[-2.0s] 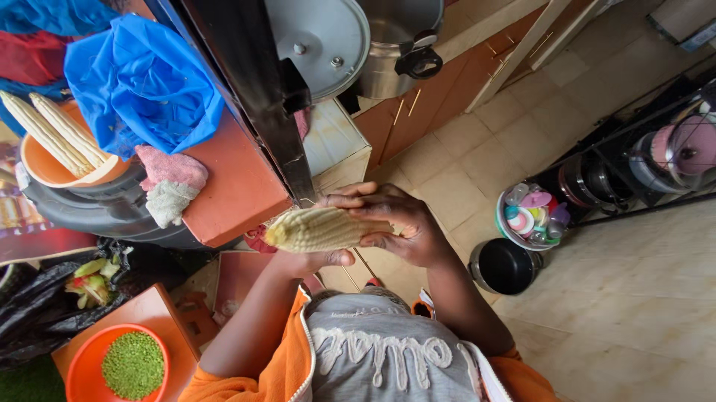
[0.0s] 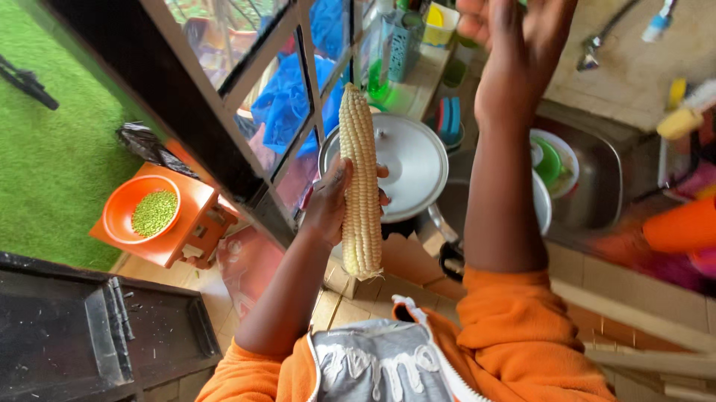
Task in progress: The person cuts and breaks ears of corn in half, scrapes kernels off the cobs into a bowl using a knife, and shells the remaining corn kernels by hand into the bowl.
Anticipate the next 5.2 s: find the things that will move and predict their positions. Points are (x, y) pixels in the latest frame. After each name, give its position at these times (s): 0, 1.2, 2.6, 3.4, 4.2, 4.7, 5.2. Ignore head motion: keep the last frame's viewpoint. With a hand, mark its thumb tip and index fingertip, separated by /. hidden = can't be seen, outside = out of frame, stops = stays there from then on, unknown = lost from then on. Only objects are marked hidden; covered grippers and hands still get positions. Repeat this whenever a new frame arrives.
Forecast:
white corn cob: (359, 184) (329, 250) (276, 88) (261, 51) (254, 38) (290, 25) (317, 78)
short broken corn piece: hidden hidden hidden hidden hidden (319, 33) (363, 45)
blue-handled knife: hidden (387, 230) (319, 68) outside stops
left hand: (344, 160)/(369, 155) (292, 227)/(323, 218) (264, 69)/(293, 67) (269, 43)/(278, 34) (252, 33)/(260, 17) (307, 16)/outside (352, 37)/(355, 5)

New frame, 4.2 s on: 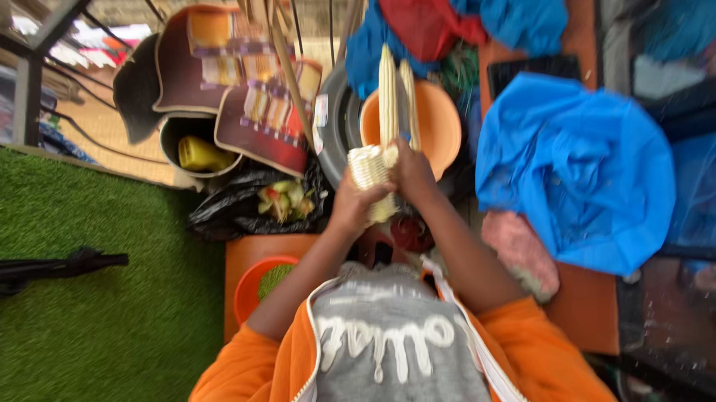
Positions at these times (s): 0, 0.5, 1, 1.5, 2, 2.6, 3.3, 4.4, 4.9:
white corn cob: (371, 173) (434, 158) (441, 173) (403, 159) (361, 174) (322, 200) (256, 250) (388, 100) (400, 102)
short broken corn piece: hidden (402, 117) (440, 99) (429, 108) stops
blue-handled knife: (403, 117) (403, 117) (403, 117) (403, 117) (406, 128) (310, 180) (237, 249) (426, 157) (416, 150)
left hand: (387, 180)/(376, 153) (416, 123)/(404, 97) (447, 107)/(437, 72) (416, 157)/(412, 141) (345, 147)/(372, 152) (318, 208)/(312, 187) (213, 260)/(231, 240) (379, 94)/(389, 92) (404, 108)/(402, 103)
right hand: (384, 147)/(397, 132) (430, 159)/(451, 125) (458, 158)/(464, 142) (432, 142)/(429, 135) (401, 144)/(419, 121) (348, 179)/(350, 163) (276, 258)/(276, 240) (410, 178)/(419, 166) (403, 181)/(411, 176)

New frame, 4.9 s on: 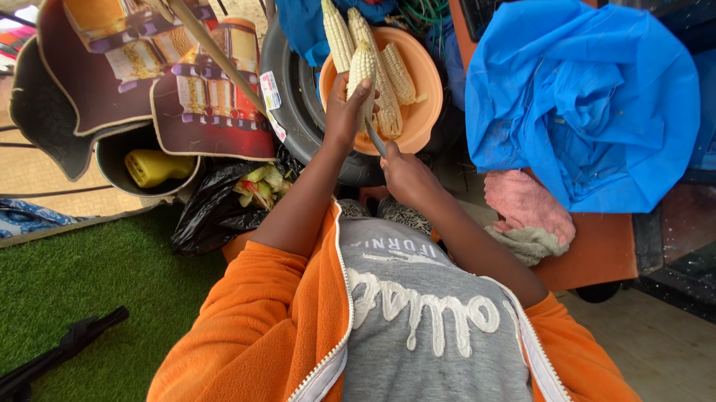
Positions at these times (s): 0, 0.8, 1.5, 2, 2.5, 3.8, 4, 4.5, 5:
white corn cob: (361, 78) (350, 73) (339, 67) (344, 73) (342, 70) (346, 71) (345, 70) (344, 69) (345, 63)
blue-handled knife: (381, 150) (385, 156) (372, 129) (376, 151) (374, 123) (380, 146) (384, 140) (406, 126) (366, 110)
left hand: (368, 85)/(364, 79) (347, 74)/(360, 73) (321, 62)/(340, 59) (317, 67)/(355, 70) (320, 65)/(334, 55) (323, 57)/(354, 65) (313, 58)/(358, 62) (328, 62)/(331, 56) (332, 61)/(342, 68)
right hand: (383, 165)/(391, 158) (369, 150)/(370, 150) (377, 142)/(384, 135) (363, 138)/(369, 137) (371, 127)/(383, 127) (356, 117)/(367, 126) (361, 120)/(370, 136) (369, 106)/(381, 108) (369, 111)/(378, 112)

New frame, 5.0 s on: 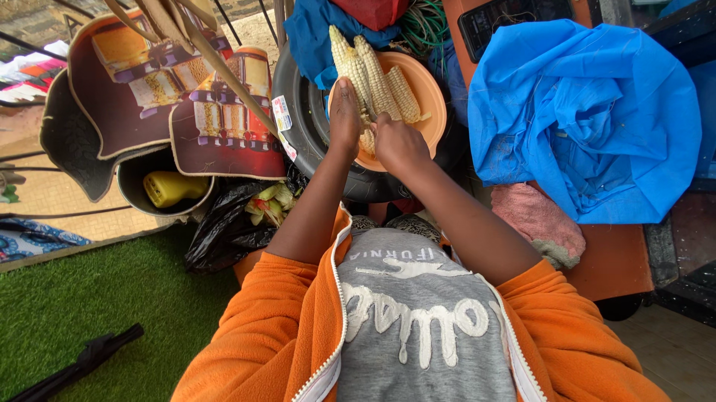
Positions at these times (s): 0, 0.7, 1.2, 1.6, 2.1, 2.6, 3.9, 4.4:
white corn cob: (352, 84) (341, 83) (342, 85) (346, 92) (348, 98) (347, 92) (350, 101) (356, 100)
blue-handled knife: (375, 128) (380, 108) (411, 137) (412, 138) (418, 142) (369, 115) (416, 145) (391, 146)
left hand: (340, 82)/(349, 88) (321, 77)/(334, 69) (322, 73)/(343, 69) (326, 76)/(338, 71) (347, 79)/(349, 73) (354, 83)/(345, 68) (340, 71)/(349, 72) (340, 73)/(365, 92)
right hand: (377, 128)/(386, 129) (381, 119)/(391, 119) (374, 120)/(382, 120) (380, 124)/(383, 122) (385, 128)/(386, 127) (378, 133)/(380, 131) (381, 130)/(383, 128) (365, 129)/(376, 140)

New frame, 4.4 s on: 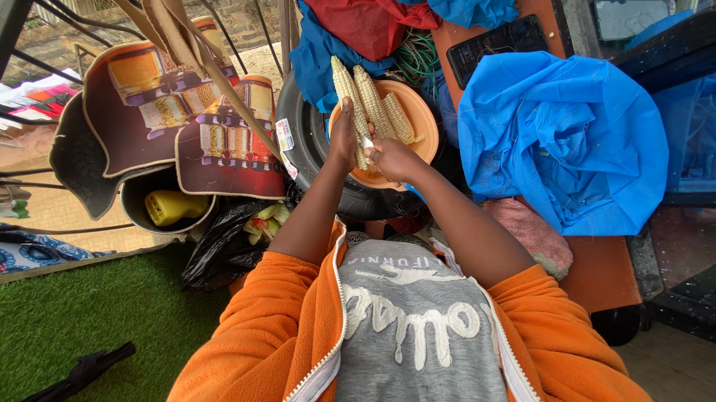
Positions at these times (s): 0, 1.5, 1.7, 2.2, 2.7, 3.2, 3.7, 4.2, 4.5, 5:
white corn cob: (358, 123) (361, 121) (360, 119) (362, 120) (364, 111) (355, 114) (372, 120) (379, 115) (370, 107) (348, 99)
blue-handled knife: (389, 165) (400, 163) (383, 134) (373, 122) (393, 166) (413, 159) (406, 170) (411, 165) (407, 166) (419, 165)
left hand: (343, 98)/(366, 116) (340, 92)/(370, 111) (342, 89)/(370, 104) (349, 96)/(358, 94) (347, 81)/(373, 102) (356, 110)/(347, 84) (363, 127)/(353, 95) (377, 118)/(367, 99) (370, 104)/(361, 92) (344, 93)/(341, 86)
right hand: (366, 150)/(375, 160) (370, 141)/(379, 157) (379, 145)/(391, 152) (377, 136)/(384, 135) (364, 130)/(370, 144) (386, 137)/(395, 142) (392, 138)/(400, 119) (399, 134)/(410, 115) (396, 139)/(398, 114) (390, 148)/(392, 148)

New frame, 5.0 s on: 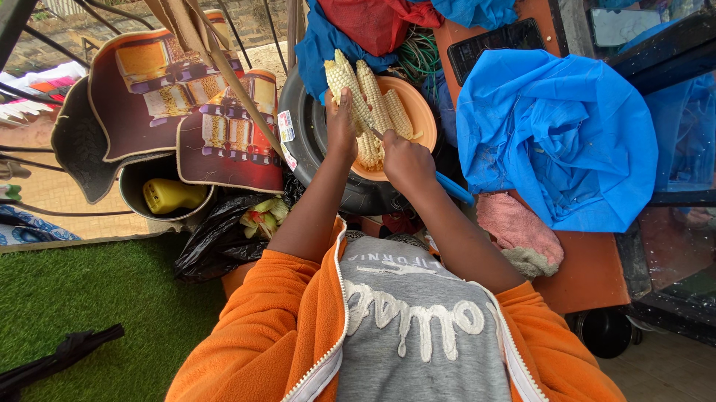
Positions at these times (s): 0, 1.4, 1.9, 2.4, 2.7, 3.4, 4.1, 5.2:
white corn cob: (348, 96) (364, 96) (364, 98) (365, 100) (366, 99) (374, 101) (368, 107) (377, 116)
blue-handled knife: (416, 163) (418, 161) (391, 184) (424, 151) (428, 153) (396, 181) (406, 172) (429, 159)
left hand: (345, 90)/(341, 83) (358, 90)/(358, 83) (344, 93)/(370, 93) (351, 90)/(353, 85) (360, 89)/(356, 79) (358, 95)/(359, 89) (364, 108)/(360, 98) (369, 107)/(368, 84)
right hand: (388, 145)/(390, 145) (391, 141)/(392, 138) (367, 143)/(371, 147) (389, 131)/(398, 129) (396, 135)/(397, 131) (372, 136)/(372, 146) (387, 131)/(395, 132) (394, 131)/(398, 125)

